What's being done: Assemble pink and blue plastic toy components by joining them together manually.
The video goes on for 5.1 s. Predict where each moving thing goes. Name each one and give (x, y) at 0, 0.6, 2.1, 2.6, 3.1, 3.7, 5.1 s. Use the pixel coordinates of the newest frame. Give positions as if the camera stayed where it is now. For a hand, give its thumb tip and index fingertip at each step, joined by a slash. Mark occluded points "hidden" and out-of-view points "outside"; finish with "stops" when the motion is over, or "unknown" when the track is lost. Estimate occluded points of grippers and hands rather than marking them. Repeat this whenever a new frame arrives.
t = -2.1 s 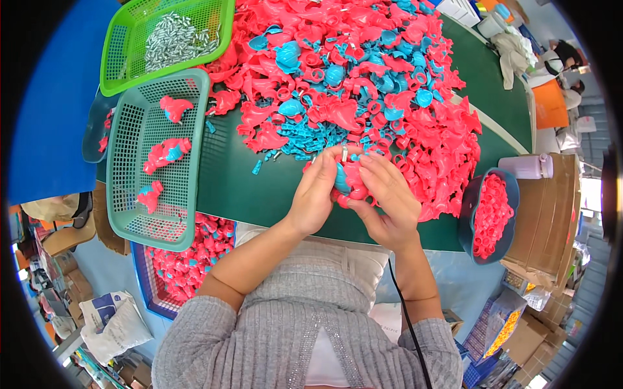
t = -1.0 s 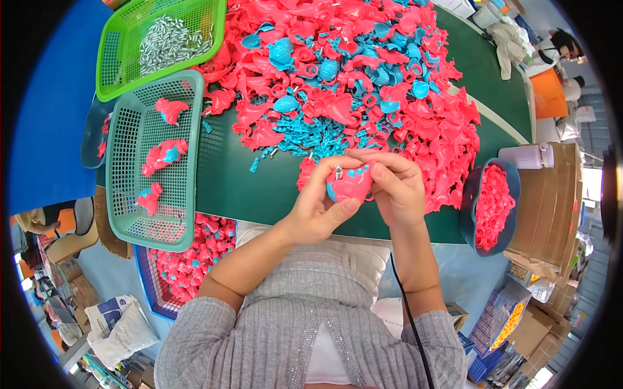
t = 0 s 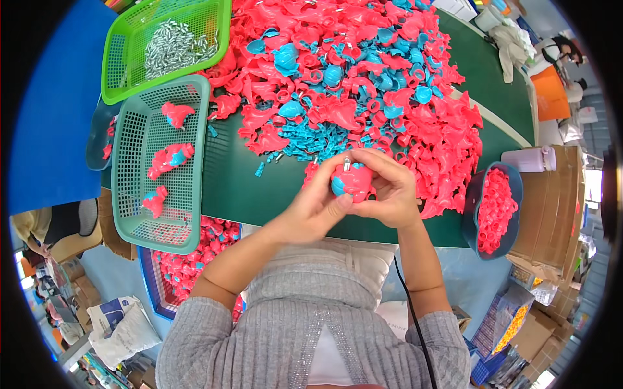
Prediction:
pink and blue toy body with metal pin: (352, 181) (355, 194) (341, 151) (336, 162) (350, 127) (361, 133) (361, 143)
left hand: (351, 200)/(351, 155) (368, 222)/(360, 176) (331, 147)/(335, 143) (345, 162)/(341, 139) (366, 141)/(343, 105) (363, 136)/(365, 105) (372, 155)/(363, 114)
right hand: (347, 211)/(350, 155) (375, 188)/(365, 162) (344, 171)/(345, 146) (355, 173)/(340, 171) (356, 142)/(368, 110) (369, 142)/(370, 120) (361, 165)/(370, 123)

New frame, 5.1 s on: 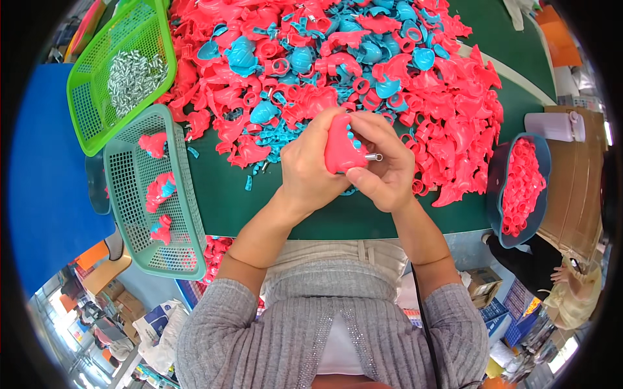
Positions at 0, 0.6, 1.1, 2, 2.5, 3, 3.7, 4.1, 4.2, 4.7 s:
pink and blue toy body with metal pin: (346, 146) (335, 129) (208, 105) (219, 190) (222, 184) (231, 180) (234, 184) (237, 181) stops
pink plastic half shell: (315, 101) (315, 101) (315, 101) (315, 101) (311, 101) (331, 95) (345, 84) (360, 83) (363, 87) (352, 101)
left hand: (365, 154)/(341, 109) (359, 141)/(322, 95) (224, 87)/(198, 95) (228, 179)/(216, 180) (233, 173)/(218, 174) (243, 169)/(223, 169) (250, 171)/(225, 172) (251, 170)/(227, 169) stops
right hand: (349, 175)/(352, 120) (350, 151)/(357, 111) (373, 121)/(374, 104) (339, 130)/(349, 108) (334, 127)/(333, 113) (363, 106)/(358, 96) (377, 108)/(368, 101) (380, 112)/(370, 105) (380, 115)/(370, 110) (341, 135)/(322, 135)

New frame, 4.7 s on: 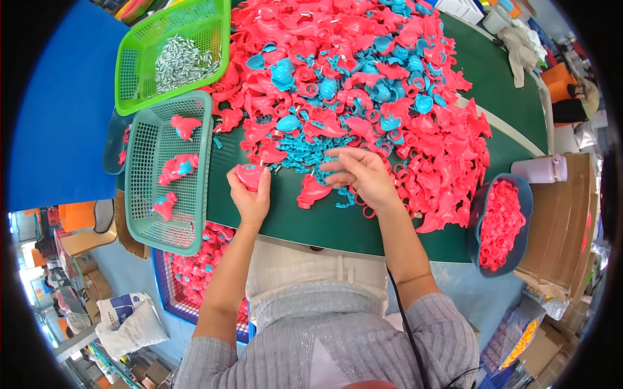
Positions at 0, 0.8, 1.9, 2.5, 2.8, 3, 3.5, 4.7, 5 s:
pink and blue toy body with metal pin: (250, 176) (222, 259) (306, 198) (308, 203) (311, 204) (312, 204) (313, 203) (317, 194) (318, 192)
left hand: (266, 171)/(245, 166) (239, 255)/(218, 248) (314, 220)/(294, 184) (299, 219)/(298, 186) (301, 217)/(300, 186) (303, 215)/(300, 187) (308, 216)/(301, 188) (312, 221)/(297, 191) (319, 235)/(309, 202)
right hand: (347, 153)/(331, 152) (334, 162)/(329, 156) (308, 213)/(317, 184) (306, 222)/(315, 183) (308, 226)/(318, 184) (309, 227)/(318, 184) (312, 227)/(319, 182) (308, 209)/(328, 180) (314, 205)/(328, 184)

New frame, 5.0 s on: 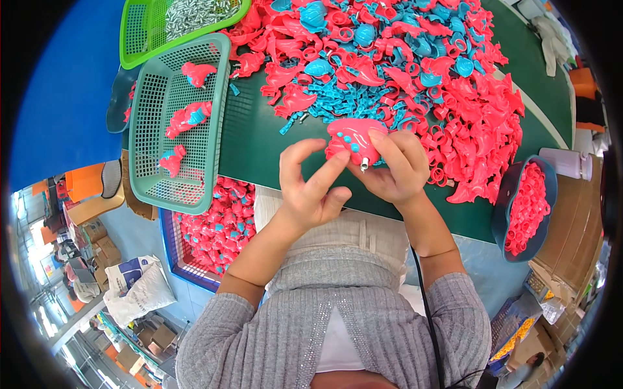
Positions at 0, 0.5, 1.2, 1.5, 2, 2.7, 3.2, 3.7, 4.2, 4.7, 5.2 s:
pink and blue toy body with metal pin: (356, 142) (355, 141) (355, 144) (354, 144) (351, 142) (349, 150) (347, 150) (323, 163) (305, 189) (236, 224) hidden
left hand: (354, 192)/(345, 153) (364, 207)/(357, 155) (349, 191)/(322, 136) (356, 191)/(337, 145) (364, 198)/(352, 155) (349, 183)/(340, 151) (356, 190)/(347, 154) (312, 165)/(319, 145) (280, 189)/(301, 174) (220, 216)/(233, 215) (239, 221)/(223, 217)
right hand: (349, 158)/(370, 133) (355, 157)/(364, 143) (344, 163)/(371, 137) (343, 162)/(366, 141) (351, 159)/(360, 142) (344, 181)/(360, 130) (340, 180)/(359, 133) (324, 183)/(330, 141) (310, 208)/(311, 169) (372, 122)/(363, 108) (394, 124)/(387, 111)

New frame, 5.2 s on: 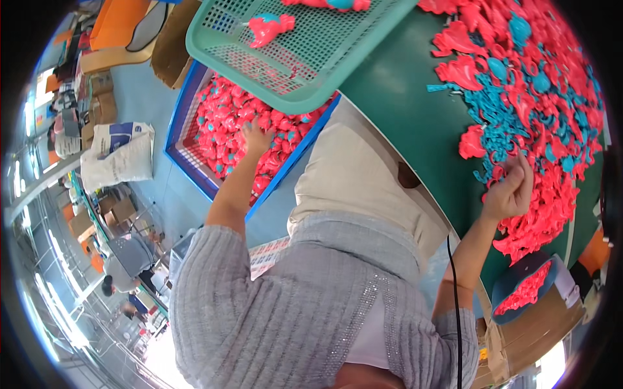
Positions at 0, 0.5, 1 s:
left hand: (270, 130)/(253, 118) (280, 138)/(269, 126) (288, 131)/(286, 126)
right hand: (519, 166)/(519, 151) (459, 197)/(478, 185) (463, 197)/(476, 182)

